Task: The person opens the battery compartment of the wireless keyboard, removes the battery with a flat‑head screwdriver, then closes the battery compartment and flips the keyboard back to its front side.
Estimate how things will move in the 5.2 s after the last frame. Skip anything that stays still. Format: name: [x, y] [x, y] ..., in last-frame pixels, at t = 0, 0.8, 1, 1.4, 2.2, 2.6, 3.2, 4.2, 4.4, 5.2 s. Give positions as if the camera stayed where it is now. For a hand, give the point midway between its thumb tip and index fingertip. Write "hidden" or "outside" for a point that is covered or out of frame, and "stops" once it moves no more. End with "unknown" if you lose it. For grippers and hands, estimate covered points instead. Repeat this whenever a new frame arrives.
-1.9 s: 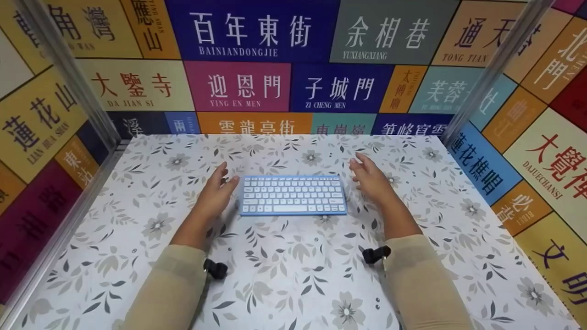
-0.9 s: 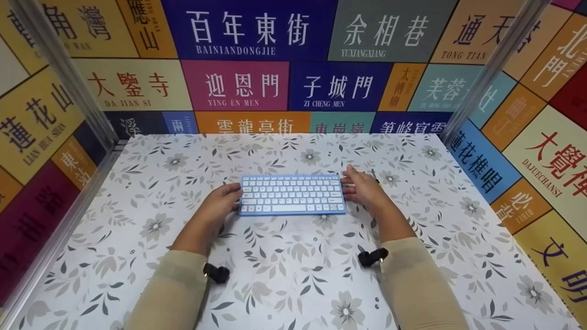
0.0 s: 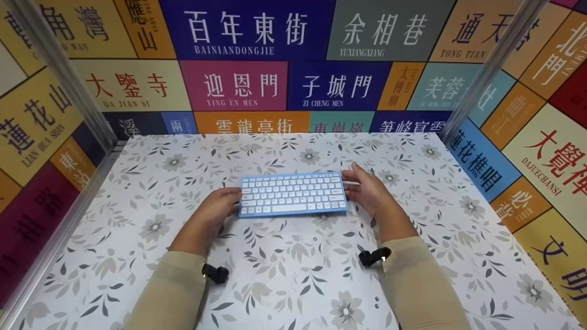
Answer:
blue wireless keyboard with white keys: [293, 194] [295, 193] [297, 192] [299, 190] [299, 185] [296, 184] [296, 183] [297, 179] [297, 178] [294, 175]
left hand: [247, 187] [249, 192] [250, 193] [254, 193] [262, 194] [271, 188] [278, 193] [290, 179] [293, 171] [305, 134]
right hand: [353, 164] [352, 165] [352, 163] [352, 156] [349, 145] [346, 143] [340, 136] [332, 125] [329, 124] [317, 116]

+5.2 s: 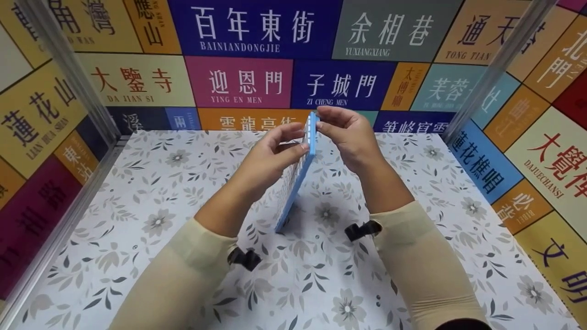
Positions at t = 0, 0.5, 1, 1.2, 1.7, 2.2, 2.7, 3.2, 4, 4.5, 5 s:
blue wireless keyboard with white keys: [299, 172] [299, 171] [294, 171] [291, 171] [279, 170] [281, 180] [276, 182] [275, 187] [283, 194] [288, 195] [291, 196]
left hand: [311, 132] [313, 128] [306, 126] [300, 125] [273, 127] [254, 140] [243, 149] [234, 160] [238, 180] [242, 188] [244, 191]
right hand: [323, 114] [318, 110] [310, 112] [306, 116] [302, 135] [305, 165] [312, 176] [322, 181] [335, 175] [341, 171] [345, 170]

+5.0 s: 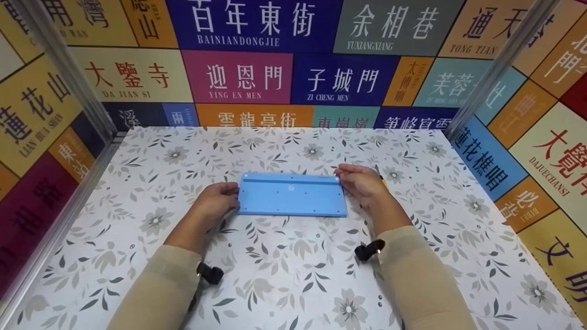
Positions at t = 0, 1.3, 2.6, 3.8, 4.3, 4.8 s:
small blue battery cover: [324, 179] [324, 178] [324, 178] [324, 177] [323, 170] [322, 167]
right hand: [346, 167] [335, 165] [332, 174] [333, 173] [335, 165] [334, 160]

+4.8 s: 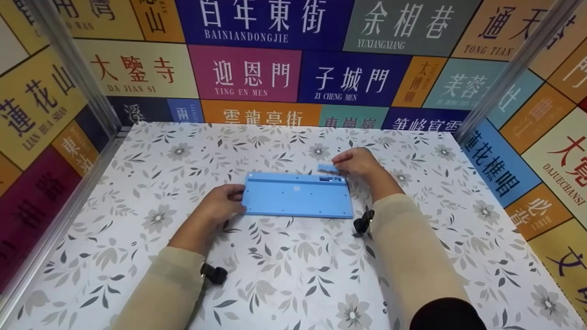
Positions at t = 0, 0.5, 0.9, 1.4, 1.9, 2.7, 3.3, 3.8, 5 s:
yellow-handled flat-head screwdriver: hidden hidden hidden hidden [391, 192] [391, 192] [391, 189] [389, 189] [378, 171]
right hand: [340, 161] [340, 161] [341, 160] [354, 157] [375, 163] [397, 174] [393, 185] [393, 187] [389, 164]

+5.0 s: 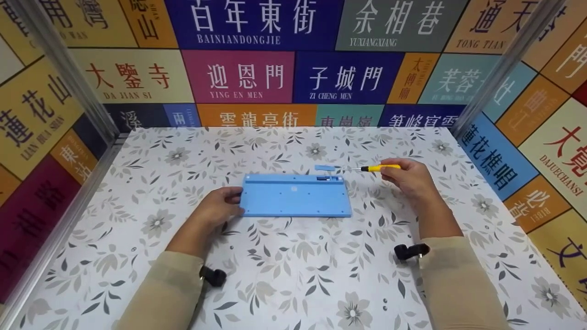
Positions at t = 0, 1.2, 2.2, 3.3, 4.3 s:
yellow-handled flat-head screwdriver: [374, 169] [354, 161] [344, 158] [354, 161] [359, 173]
right hand: [386, 161] [364, 146] [349, 141] [363, 146] [372, 164]

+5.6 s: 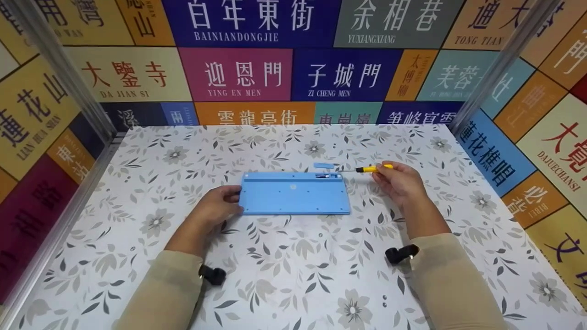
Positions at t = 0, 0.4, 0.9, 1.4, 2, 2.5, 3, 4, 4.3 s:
yellow-handled flat-head screwdriver: [369, 170] [382, 171] [394, 177] [393, 183] stops
right hand: [383, 160] [397, 164] [407, 173] [408, 183] [404, 186] [401, 173] [369, 161] [336, 165] [336, 167]

